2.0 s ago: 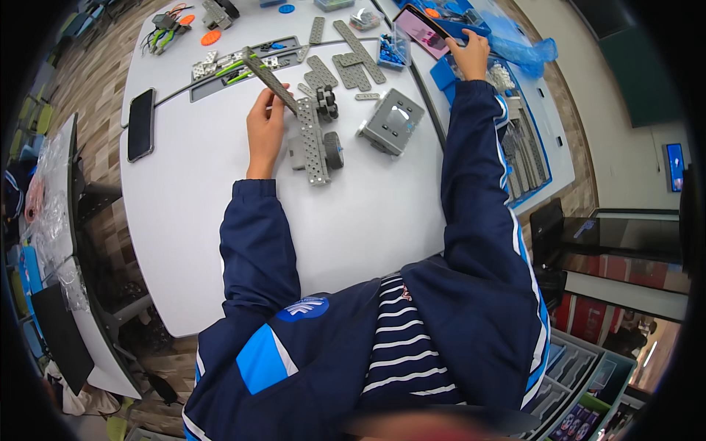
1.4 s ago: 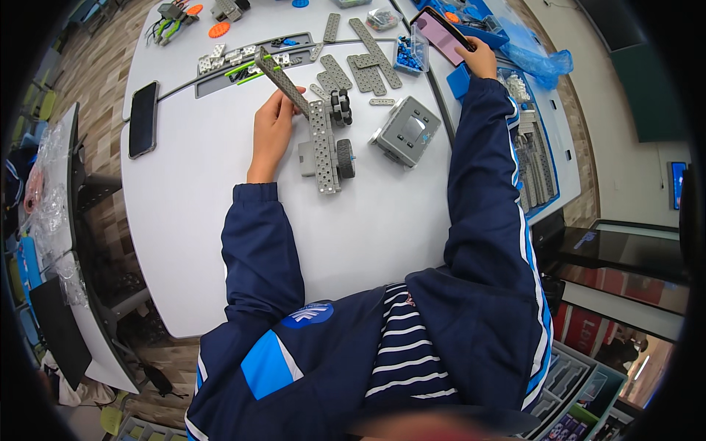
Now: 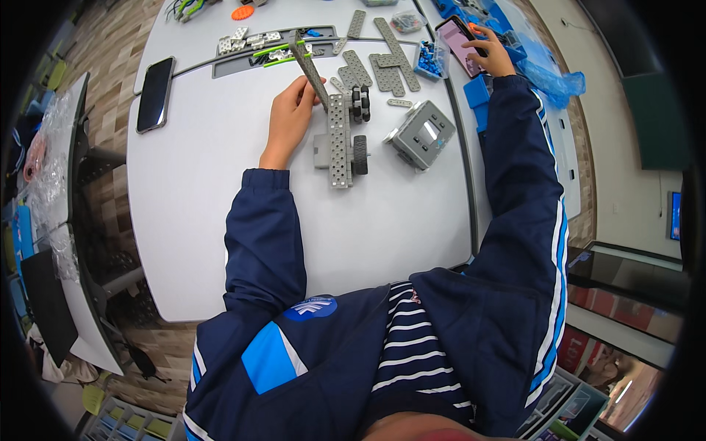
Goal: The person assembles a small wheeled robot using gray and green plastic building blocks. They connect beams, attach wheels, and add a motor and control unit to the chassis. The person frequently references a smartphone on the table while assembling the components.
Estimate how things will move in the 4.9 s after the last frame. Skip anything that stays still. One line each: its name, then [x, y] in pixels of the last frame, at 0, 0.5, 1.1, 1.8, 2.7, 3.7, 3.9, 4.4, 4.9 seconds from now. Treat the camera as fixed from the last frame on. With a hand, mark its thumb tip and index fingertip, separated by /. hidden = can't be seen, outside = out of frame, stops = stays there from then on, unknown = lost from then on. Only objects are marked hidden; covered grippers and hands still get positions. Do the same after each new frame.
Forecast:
gray wheeled robot chassis with upright beam and green shafts: [339, 128] [340, 129] [341, 130] [341, 130] [340, 130] [344, 128] [344, 128] [331, 116] [324, 114]
left hand: [314, 82]/[325, 82] [316, 82]/[325, 83] [314, 83]/[325, 83] [318, 83]/[325, 83] [321, 87]/[339, 82] [340, 99]/[343, 86] [337, 101]/[336, 87] [324, 98]/[309, 93] [313, 106]/[310, 98]
right hand: [469, 55]/[465, 46] [465, 57]/[460, 49] [469, 48]/[467, 41] [474, 50]/[471, 40] [444, 43]/[439, 26] [383, 67]/[380, 53] [374, 96]/[371, 79] [334, 159]/[341, 107] [354, 141]/[330, 104]

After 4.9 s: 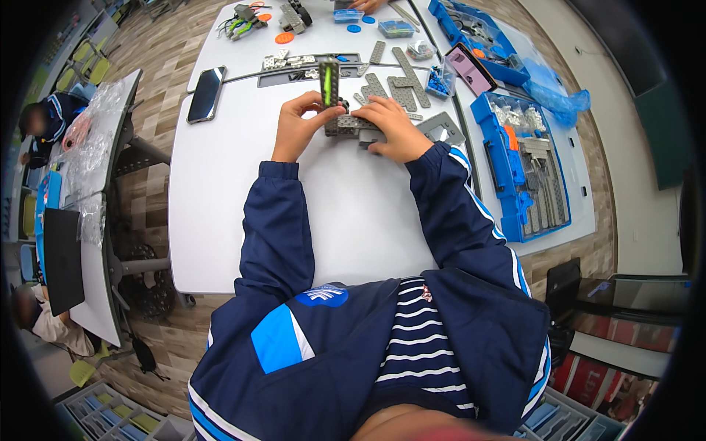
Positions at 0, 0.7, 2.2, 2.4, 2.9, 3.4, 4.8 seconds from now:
gray wheeled robot chassis with upright beam and green shafts: [349, 121] [350, 110] [358, 117] [357, 115] [361, 112] [363, 109] [357, 120]
left hand: [339, 111]/[337, 105] [324, 107]/[323, 101] [296, 101]/[297, 100] [297, 97]/[298, 95] [307, 20]/[303, 20] [321, 11]/[310, 14] [275, 97]/[280, 90]
right hand: [373, 148]/[354, 114] [325, 119]/[323, 111] [331, 121]/[327, 121] [330, 117]/[327, 117] [334, 107]/[331, 111] [333, 106]/[330, 108] [478, 81]/[488, 74]

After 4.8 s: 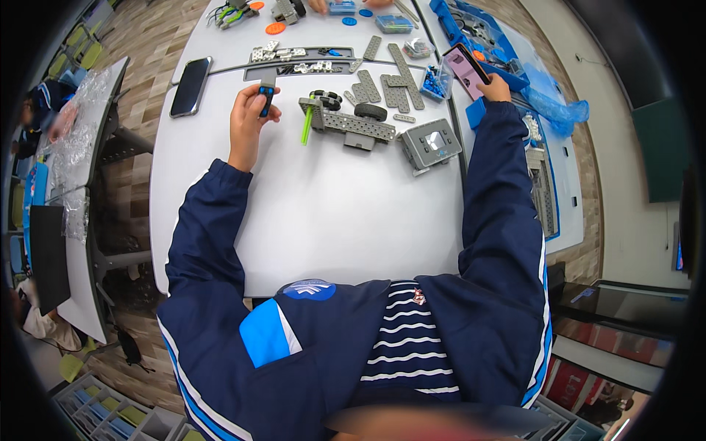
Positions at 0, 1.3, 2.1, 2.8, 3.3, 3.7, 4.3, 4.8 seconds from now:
gray wheeled robot chassis with upright beam and green shafts: [344, 120] [344, 120] [329, 118] [351, 134] [359, 145] [363, 145] [370, 142] [386, 136]
gray rectangular motor with blue pins: [265, 99] [274, 107] [278, 75] [327, 84] [359, 103] [359, 104] [360, 104] [370, 107]
left hand: [260, 93]/[266, 85] [274, 110]/[272, 94] [267, 65]/[281, 53] [309, 92]/[317, 73] [361, 121]/[360, 87] [361, 121]/[361, 83] [395, 140]/[363, 85] [402, 142]/[367, 90]
right hand: [475, 83]/[486, 77] [475, 89]/[483, 78] [321, 118]/[318, 101] [366, 122]/[348, 116] [391, 121]/[366, 115] [390, 120]/[365, 112] [387, 128]/[365, 115] [392, 135]/[373, 114]

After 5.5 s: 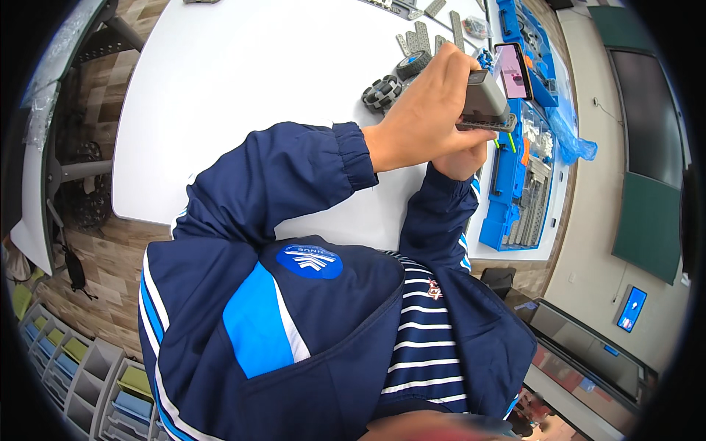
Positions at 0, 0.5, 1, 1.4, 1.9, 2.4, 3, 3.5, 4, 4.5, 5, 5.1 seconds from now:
gray wheeled robot chassis with upright beam and green shafts: [410, 93] [407, 90] [416, 94] [415, 86] [410, 83] [397, 93] [401, 93] [400, 90] [400, 88] [412, 97] [406, 111] [400, 110]
gray rectangular motor with blue pins: [481, 99] [481, 98] [473, 86] [436, 39] [422, 36] hidden hidden hidden hidden [437, 2] [378, 75] [371, 78]
left hand: [490, 138]/[480, 71] [487, 134]/[481, 69] [477, 118]/[475, 50] [458, 71]/[455, 11] [438, 56]/[438, 3] [422, 19]/[430, 3] [430, 14]/[437, 1] [428, 41]/outside [426, 32]/outside [417, 44]/outside [364, 114]/[390, 54] [363, 114]/[385, 60]
right hand: [485, 128]/[471, 99] [485, 129]/[468, 97] [473, 119]/[453, 83] [500, 76]/[495, 41] [463, 48]/[455, 2] [445, 13]/outside [451, 8]/outside [454, 16]/outside [432, 32]/outside [447, 61]/[455, 25] [517, 86]/[532, 84] [507, 80]/[522, 78]

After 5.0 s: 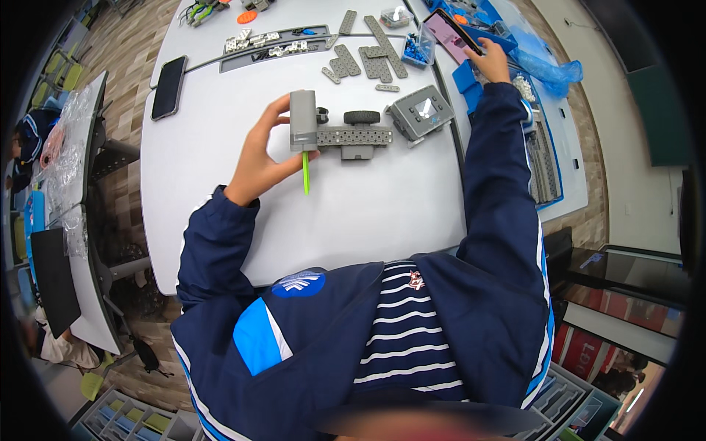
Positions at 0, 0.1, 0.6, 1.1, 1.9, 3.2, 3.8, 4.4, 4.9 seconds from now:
right hand: [465, 49]/[479, 38] [457, 48]/[470, 38] [458, 46]/[465, 36] [462, 45]/[464, 29] [456, 45]/[452, 35] [459, 46]/[453, 34] [456, 46]/[466, 27] [459, 42]/[468, 26] [462, 43]/[464, 21]

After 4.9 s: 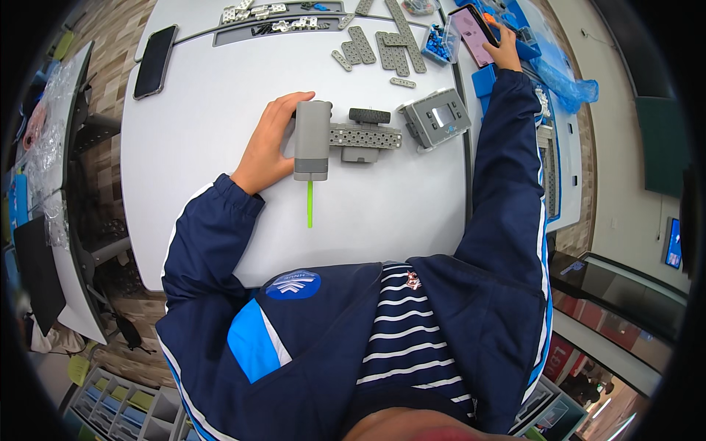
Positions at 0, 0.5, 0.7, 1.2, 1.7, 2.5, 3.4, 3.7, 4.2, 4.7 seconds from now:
small white connector piece: hidden hidden hidden hidden hidden [228, 8] outside outside hidden hidden
left hand: [317, 150]/[313, 96] [318, 151]/[312, 97] [317, 151]/[311, 97] [274, 118]/[280, 75] [244, 6]/outside [231, 9]/outside outside [318, 22]/[313, 16] [302, 24]/[299, 15] [306, 28]/[304, 18]

